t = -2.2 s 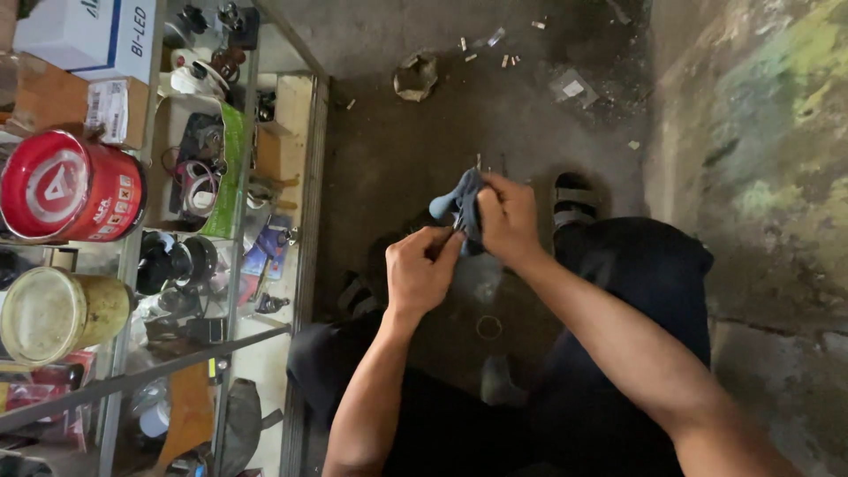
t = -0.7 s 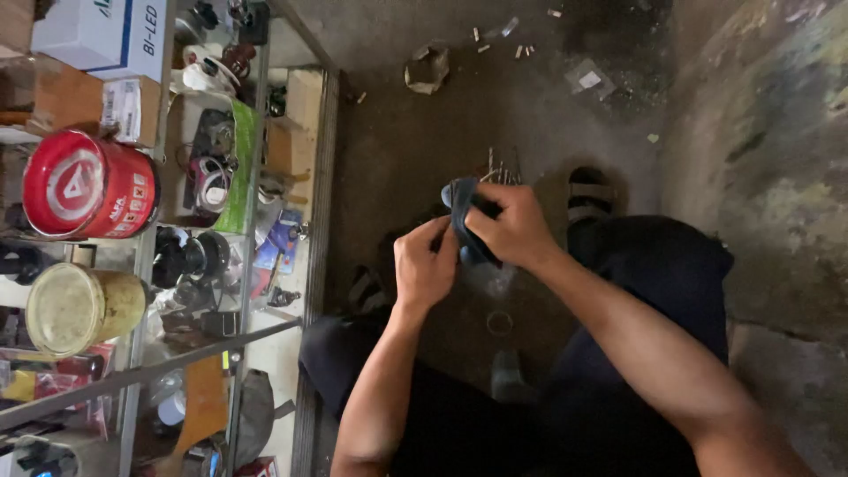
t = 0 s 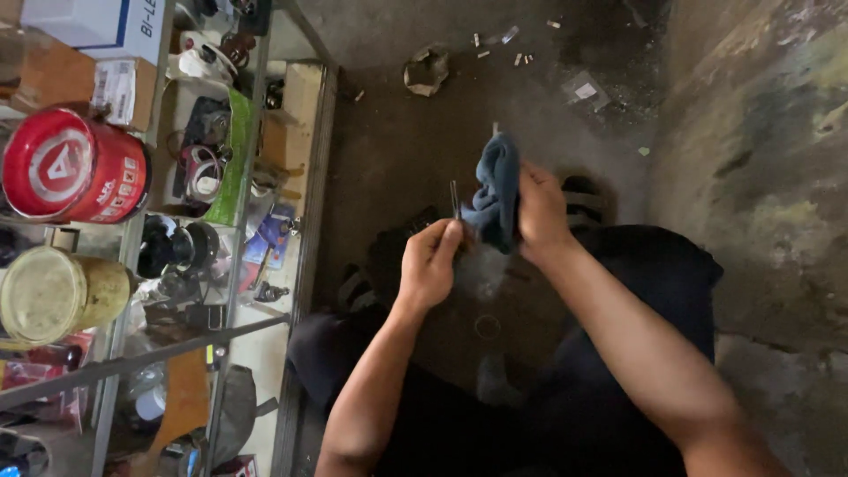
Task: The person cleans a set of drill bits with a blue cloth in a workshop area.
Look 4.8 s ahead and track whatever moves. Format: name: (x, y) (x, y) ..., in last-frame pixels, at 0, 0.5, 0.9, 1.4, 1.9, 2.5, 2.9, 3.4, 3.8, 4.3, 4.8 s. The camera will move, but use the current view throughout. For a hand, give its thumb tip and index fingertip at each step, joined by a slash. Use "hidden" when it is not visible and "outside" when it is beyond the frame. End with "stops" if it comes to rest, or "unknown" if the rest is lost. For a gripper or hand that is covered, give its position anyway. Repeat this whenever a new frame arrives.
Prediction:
blue cloth: (496, 189) (468, 205) (469, 213) (480, 205) (474, 210) (478, 200) (485, 212) (470, 209) (478, 208) (470, 200) (459, 205)
metal drill bit: (456, 207) (464, 217) (458, 208) (467, 203) (465, 222) (468, 216) (471, 221) (458, 220) (461, 216) (460, 204) (463, 211)
right hand: (512, 159)/(492, 170) (480, 198)/(463, 196) (472, 211)/(462, 219) (482, 194)/(470, 200) (488, 199)/(475, 206) (484, 193)/(477, 187) (509, 178)/(491, 189) (484, 196)/(473, 186) (485, 193)/(481, 179) (488, 191)/(478, 181) (476, 195)/(457, 201)

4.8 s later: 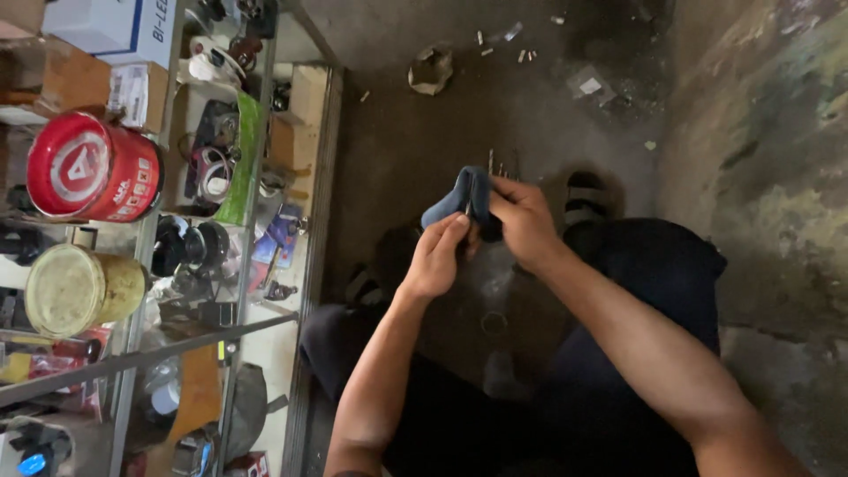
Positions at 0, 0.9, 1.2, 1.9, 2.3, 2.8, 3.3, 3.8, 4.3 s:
blue cloth: (465, 196) (479, 193) (478, 192) (497, 193) (469, 194) (468, 190) (465, 195) (478, 201) (473, 189)
left hand: (462, 216)/(473, 240) (480, 219)/(478, 232) (481, 222)/(476, 231) (477, 215)/(478, 230) (471, 209)/(469, 218) (476, 217)/(466, 222) (463, 210)/(476, 236) (484, 229)/(479, 238) (483, 233)/(471, 237)
right hand: (482, 186)/(463, 192) (502, 174)/(482, 177) (497, 174)/(481, 173) (527, 155)/(503, 158) (482, 185)/(464, 186) (479, 191)/(472, 186) (483, 188)/(468, 193) (482, 203)/(481, 205) (485, 186)/(486, 187)

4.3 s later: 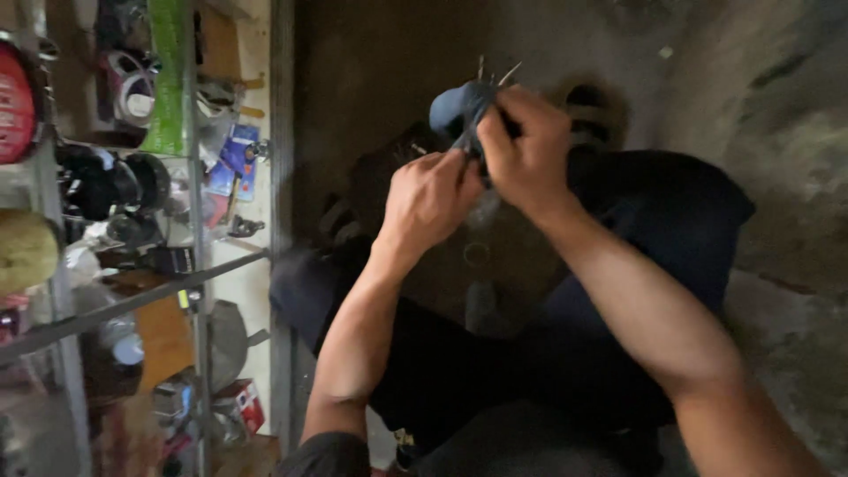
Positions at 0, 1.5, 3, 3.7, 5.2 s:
metal drill bit: (468, 139) (457, 116) (455, 137) (455, 126) (456, 114)
left hand: (476, 170)/(462, 175) (460, 147)/(455, 136) (454, 147)/(463, 147) (456, 142)/(462, 139) (456, 140)/(462, 156)
right hand: (482, 111)/(483, 111) (484, 106)/(474, 113) (478, 118)/(463, 117) (472, 120)/(460, 118) (492, 95)/(465, 107)

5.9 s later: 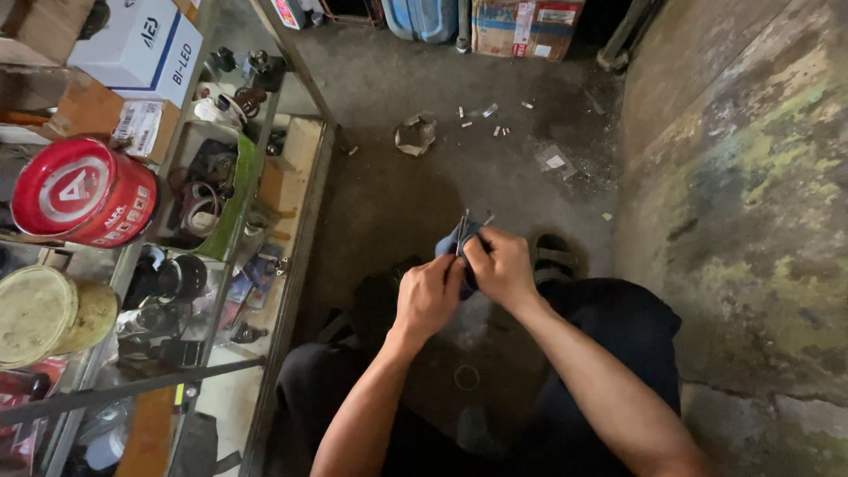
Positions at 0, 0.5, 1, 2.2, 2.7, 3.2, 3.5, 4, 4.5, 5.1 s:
blue cloth: (460, 246) (453, 250) (459, 263) (458, 264) (456, 264) (456, 259) (456, 267) (466, 271) (454, 261) (459, 268)
metal drill bit: (460, 237) (451, 237) (457, 250) (454, 243) (449, 243) (445, 251) (447, 252) (452, 254) (451, 246) hidden
left hand: (462, 263)/(458, 267) (453, 257)/(456, 275) (449, 265)/(468, 279) (451, 263)/(448, 270) (447, 262)/(452, 268) (450, 266)/(438, 272) (444, 268)/(435, 269) (446, 275)/(455, 286) (448, 264)/(447, 265) (443, 263)/(441, 264)
right hand: (472, 238)/(473, 240) (462, 244)/(450, 248) (468, 249)/(453, 252) (460, 251)/(447, 249) (459, 247)/(446, 249) (454, 256)/(441, 249) (452, 256)/(449, 250) (460, 262)/(447, 265) (457, 254)/(445, 251) (447, 259)/(448, 257)

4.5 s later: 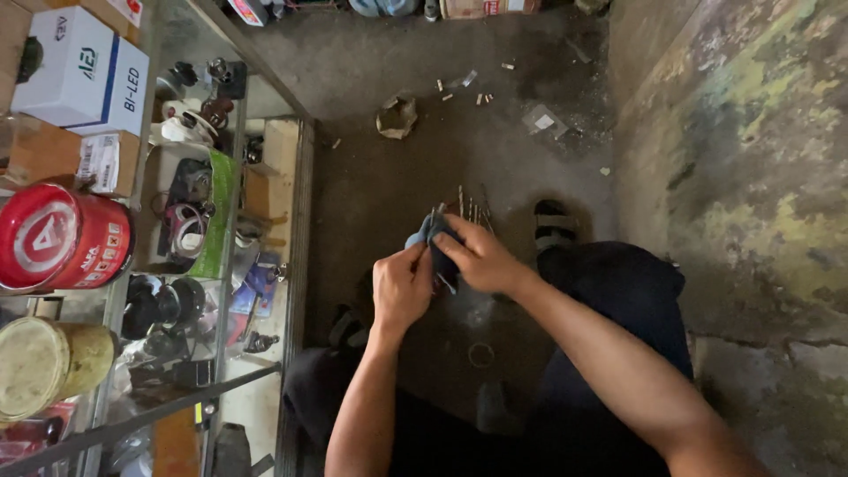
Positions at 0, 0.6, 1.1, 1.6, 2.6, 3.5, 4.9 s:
blue cloth: (436, 244) (441, 251) (447, 268) (443, 230) (447, 200) (433, 258) (439, 264)
metal drill bit: (431, 229) hidden hidden (409, 221) (421, 232) (413, 247) (398, 241)
left hand: (430, 248)/(430, 249) (425, 248)/(424, 249) (431, 263)/(439, 286) (421, 239)/(431, 240) (422, 237)/(416, 233) (411, 245)/(408, 251) (421, 248)/(419, 238)
right hand: (437, 236)/(426, 235) (427, 243)/(429, 240) (450, 253)/(438, 258) (443, 212)/(434, 216) (440, 208)/(446, 201) (437, 256)/(423, 241) (444, 241)/(439, 237)

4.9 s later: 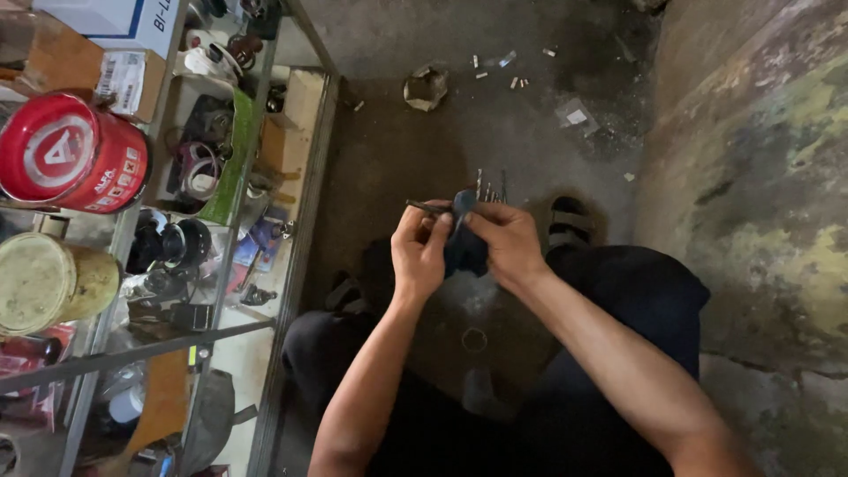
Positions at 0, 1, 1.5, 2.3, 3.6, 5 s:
blue cloth: (462, 238) (473, 225) (462, 206) (455, 244) (456, 244) (471, 263)
metal drill bit: (427, 208) (440, 219) (444, 220) hidden hidden (434, 223)
left hand: (449, 218)/(449, 208) (444, 227)/(435, 213) (442, 230)/(437, 215) (444, 229)/(435, 229) (443, 232)/(435, 237) (434, 229)/(432, 223)
right hand: (471, 215)/(466, 210) (501, 209)/(492, 192) (480, 224)/(471, 203) (466, 239)/(461, 225) (476, 239)/(459, 220) (459, 228)/(452, 244)

